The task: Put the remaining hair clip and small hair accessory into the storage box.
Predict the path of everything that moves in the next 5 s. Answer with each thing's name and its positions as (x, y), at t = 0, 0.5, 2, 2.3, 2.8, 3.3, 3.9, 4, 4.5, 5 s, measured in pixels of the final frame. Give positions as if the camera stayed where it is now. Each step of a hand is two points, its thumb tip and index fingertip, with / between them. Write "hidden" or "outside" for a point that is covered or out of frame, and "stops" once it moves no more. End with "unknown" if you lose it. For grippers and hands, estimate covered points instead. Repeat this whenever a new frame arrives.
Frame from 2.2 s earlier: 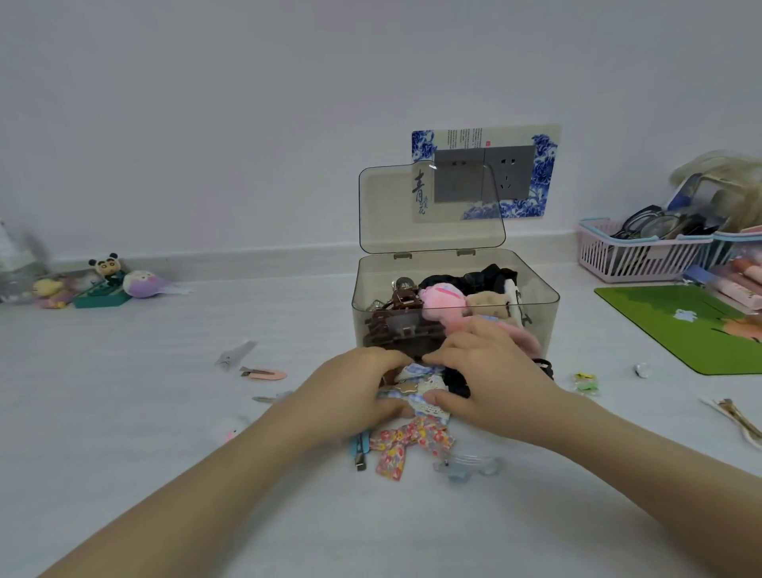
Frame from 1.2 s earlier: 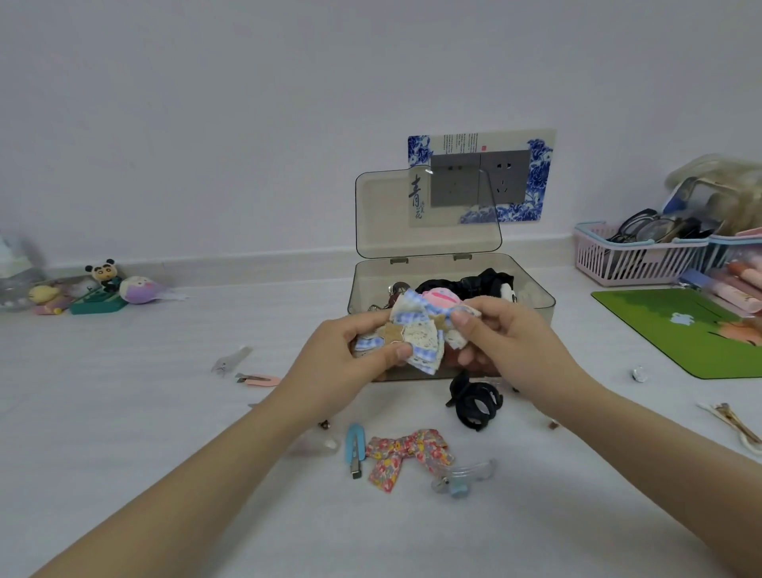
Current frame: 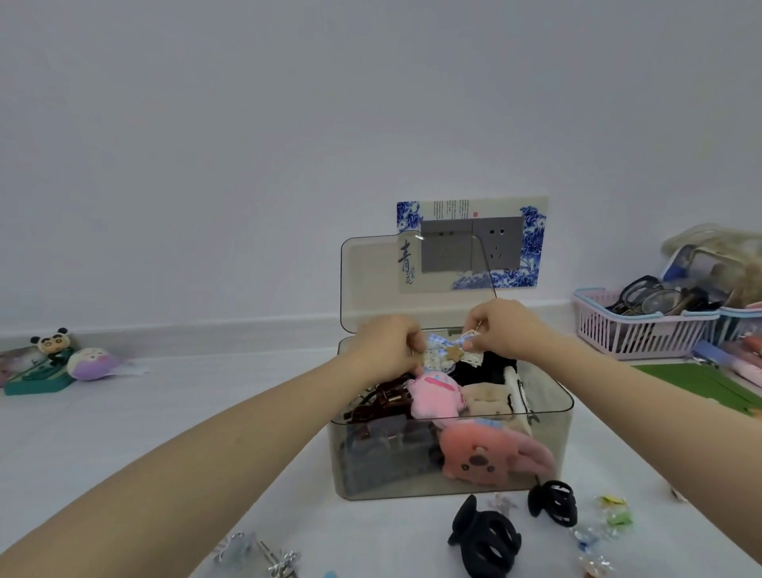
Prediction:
blue plaid bow clip: (448, 350) (433, 357) (447, 353) stops
pink floral bow clip: outside outside (438, 558) outside (414, 433) (418, 376) (397, 404) (395, 403) (402, 407) (401, 412)
clear clip with blue star: outside outside outside outside (445, 468) (428, 447) (415, 431) stops
large black claw clip: (486, 540) (486, 540) (486, 540) (523, 553) (524, 443) (470, 378) (466, 375) (458, 383) (457, 393) (457, 394)
left hand: (420, 365)/(423, 354) (410, 360)/(416, 358) outside/(491, 552) outside (465, 489)/(476, 448) (424, 415)/(439, 383) (409, 406)/(424, 386) (406, 406)/(423, 388) (412, 381)/(418, 373) outside/(331, 553)
right hand: (459, 344)/(465, 336) (454, 353)/(439, 341) (464, 564)/(452, 536) (489, 520)/(483, 521) (497, 413)/(488, 407) (450, 355)/(448, 352) (451, 352)/(449, 351) (443, 365)/(439, 361) (450, 373)/(434, 352) outside/(316, 574)

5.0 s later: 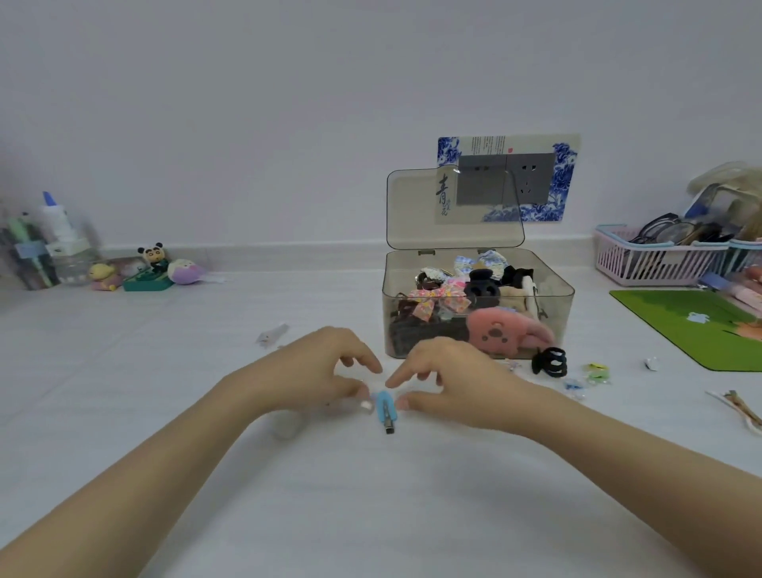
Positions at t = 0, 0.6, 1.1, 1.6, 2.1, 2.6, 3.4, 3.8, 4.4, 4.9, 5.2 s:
light blue hair clip: (386, 410) (389, 394) (388, 365) (366, 364) (431, 281) (472, 256) (501, 263) (490, 280) hidden hidden hidden
pearl-tipped hair clip: (355, 405) (348, 398) (317, 343) (322, 364) (376, 280) (435, 254) (471, 258) hidden hidden hidden hidden
translucent blue hair clip: (315, 382) (315, 382) (315, 382) (319, 375) (382, 300) (434, 272) hidden hidden hidden hidden hidden
small black claw clip: (549, 362) (549, 362) (549, 362) (549, 362) (549, 362) (549, 362) (549, 362) (549, 362) (549, 362) (546, 336) (440, 256)
left hand: (371, 388)/(387, 372) (359, 407)/(364, 389) (320, 344)/(321, 348) (334, 376)/(325, 365) (395, 305)/(388, 293) (442, 275)/(431, 271) (476, 256)/(466, 271) (463, 258)/(466, 265) (524, 317)/(531, 326) (529, 329)/(548, 328) (428, 237)/(439, 236)
right hand: (390, 397)/(378, 379) (405, 391)/(388, 384) (403, 365)/(386, 371) (376, 362)/(363, 362) (437, 286)/(423, 278) (480, 260)/(473, 253) (509, 263)/(505, 258) (493, 276)/(489, 273) (543, 326)/(541, 331) (548, 335)/(545, 320) (525, 313)/(513, 288)

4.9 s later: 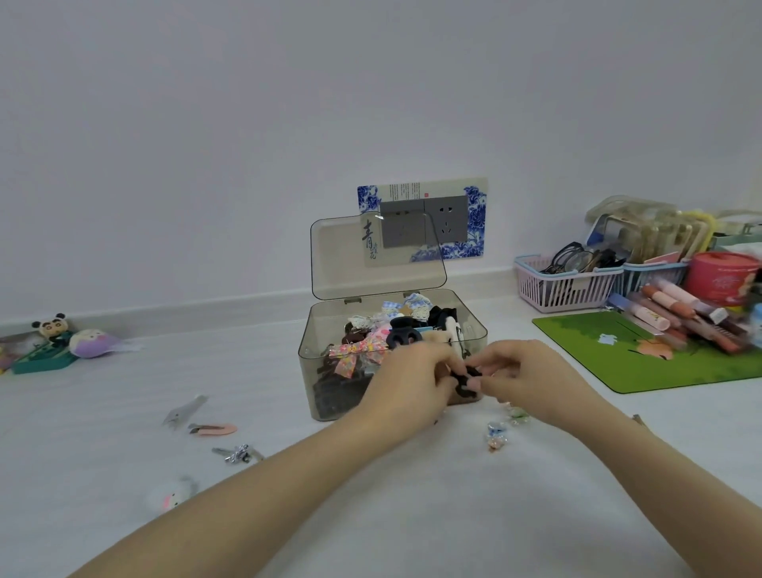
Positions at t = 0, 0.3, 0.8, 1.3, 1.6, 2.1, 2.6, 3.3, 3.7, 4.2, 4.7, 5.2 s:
small black claw clip: (466, 381) (360, 307) (340, 334) hidden hidden hidden hidden hidden hidden hidden hidden hidden
blue mini claw clip: (495, 430) (495, 430) (495, 430) (495, 430) (478, 426) (471, 383) (503, 388) (554, 413) (567, 400) (587, 395) (637, 370) (631, 374)
purple mini claw clip: (436, 415) (436, 415) (436, 415) (436, 415) (436, 415) (450, 394) (495, 406) (555, 421) (565, 409) (582, 402) (635, 381) (631, 386)
orange mini claw clip: (495, 443) (495, 443) (495, 443) (495, 443) (495, 443) (495, 443) (495, 443) (517, 411) (574, 411) (594, 405) (645, 380) (640, 383)
green mini claw clip: (518, 415) (518, 415) (518, 415) (518, 415) (518, 415) (518, 415) (518, 415) (518, 415) (518, 415) (591, 386) (636, 362) (626, 366)
yellow mini claw clip: (517, 403) (517, 403) (517, 403) (517, 403) (517, 403) (517, 403) (517, 403) (517, 403) (517, 403) (521, 405) (641, 371) (632, 377)
small white flower clip: (567, 394) (567, 394) (567, 394) (567, 394) (567, 394) (567, 394) (567, 394) (567, 394) (567, 394) (567, 394) (567, 394) (616, 386)
left hand: (448, 377)/(465, 374) (345, 290)/(356, 287) (334, 321)/(341, 328) (394, 307)/(394, 324) (438, 359)/(449, 372) (450, 397)/(467, 395) (497, 375)/(514, 364) (523, 415)/(525, 410) (527, 376)/(539, 374) (527, 404)/(539, 403) (581, 364)/(593, 358) (600, 360)/(613, 358)
right hand: (466, 381)/(462, 366) (440, 362)/(427, 337) (452, 382)/(439, 380) (484, 454)/(460, 410) (475, 423)/(469, 419) (477, 385)/(471, 388) (498, 366)/(466, 374) (552, 374)/(521, 402) (564, 377)/(539, 381) (585, 368)/(564, 377) (634, 350)/(615, 346) (629, 350)/(603, 352)

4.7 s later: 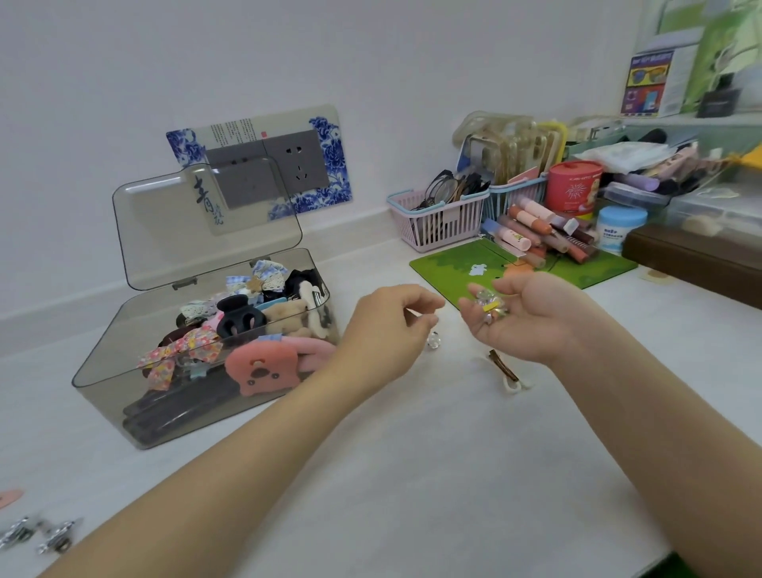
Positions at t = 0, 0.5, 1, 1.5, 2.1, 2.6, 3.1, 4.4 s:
blue mini claw clip: (488, 305) (488, 308) (518, 297) (444, 330) (235, 264) hidden hidden hidden
green mini claw clip: (486, 297) (482, 301) (512, 290) hidden hidden hidden hidden hidden
yellow mini claw clip: (492, 305) (490, 310) (520, 294) (448, 333) (242, 262) hidden hidden hidden
small white flower clip: (433, 341) (476, 323) (523, 303) (459, 339) (265, 266) hidden hidden hidden
cream and gold hair clip: (506, 371) (506, 371) (506, 371) (394, 341) (156, 284) (207, 297) (221, 301) (169, 322)
silver ornament hair clip: (57, 536) (57, 536) (57, 536) (57, 536) (57, 536) (57, 536) (57, 536) (62, 511)
left hand: (433, 311)/(446, 301) (452, 303)/(461, 299) (494, 365)/(509, 352) (379, 344)/(384, 347) (149, 295)/(153, 298) (198, 303)/(202, 297) (219, 307)/(215, 303) (6, 541)/(7, 531)
right hand: (486, 283)/(465, 284) (484, 283)/(463, 290) (510, 284)/(500, 279) (439, 316)/(421, 321) (230, 256)/(215, 259) (255, 295)/(252, 305) (234, 280)/(217, 289) (51, 526)/(57, 503)

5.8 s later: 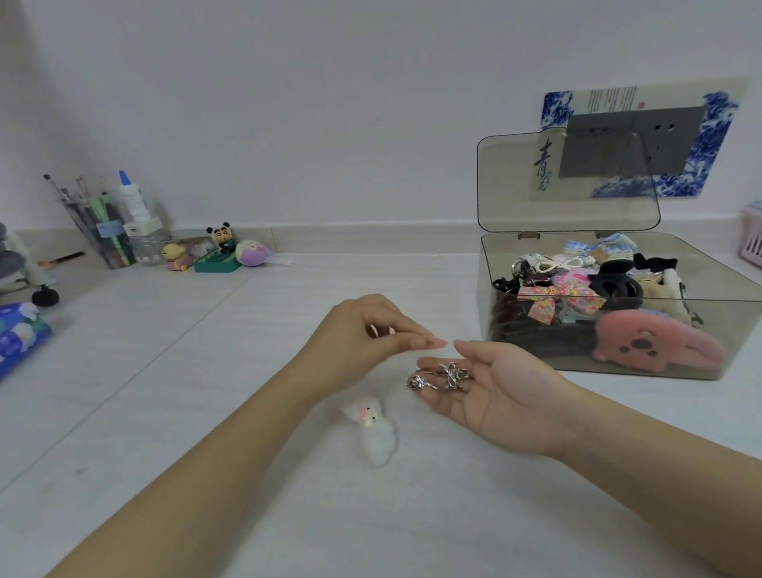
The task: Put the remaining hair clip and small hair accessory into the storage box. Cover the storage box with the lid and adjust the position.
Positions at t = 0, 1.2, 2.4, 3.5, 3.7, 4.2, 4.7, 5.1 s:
silver ornament hair clip: (454, 375) (461, 377) (626, 315) (639, 255) (625, 270) hidden hidden hidden
silver ornament hair clip: (423, 381) (436, 376) (592, 313) (623, 259) (617, 270) hidden hidden hidden
peach pink hair clip: (423, 340) (459, 383) (637, 326) (654, 252) hidden hidden hidden hidden
frosted clear hair clip: hidden (368, 324) (491, 292) hidden hidden hidden hidden hidden
white fluffy bunny clip: (373, 427) (373, 427) (549, 318) (597, 255) stops
translucent storage box lid: (567, 181) (567, 181) (567, 181) (567, 181) (567, 181) (567, 181) (568, 181) (578, 159)
left hand: (431, 339)/(441, 331) (360, 342)/(384, 333) (532, 327)/(514, 310) (570, 234)/(564, 247) (578, 249)/(573, 249) (563, 218)/(561, 227) (493, 190)/(497, 191) (499, 168)/(500, 168)
right hand: (445, 343)/(414, 363) (451, 350)/(422, 364) (623, 283)/(580, 292) (629, 242)/(618, 245) (635, 260)/(608, 258) (638, 256)/(603, 249) (657, 179)/(648, 191) (720, 147)/(673, 173)

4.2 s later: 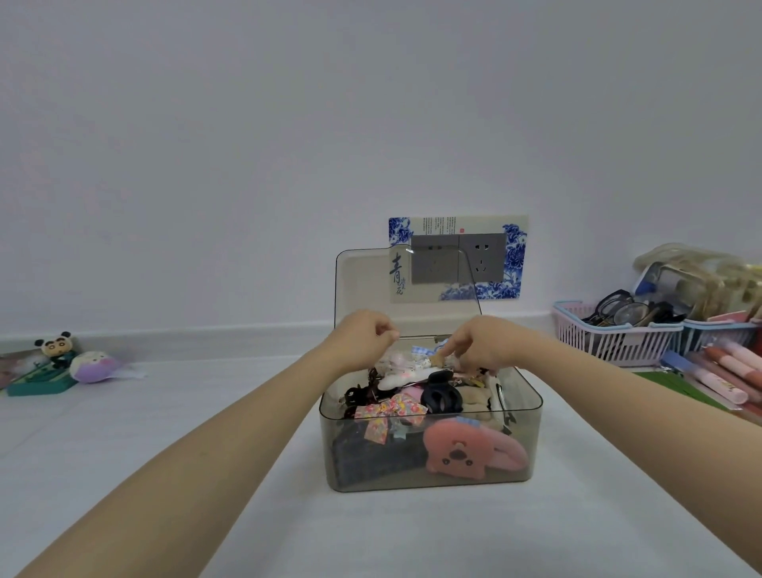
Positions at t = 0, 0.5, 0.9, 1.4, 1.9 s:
translucent storage box lid: (407, 292) (408, 292) (408, 277) (425, 332) (416, 354)
translucent storage box: (430, 418) (430, 418) (430, 418) (430, 418) (419, 406)
left hand: (397, 329)/(400, 335) (342, 301)/(347, 302) (339, 286)/(340, 285) (302, 340)/(326, 341) (324, 355)/(340, 370)
right hand: (459, 362)/(436, 354) (472, 292)/(472, 299) (505, 270)/(484, 286) (528, 318)/(500, 336) (489, 348)/(479, 347)

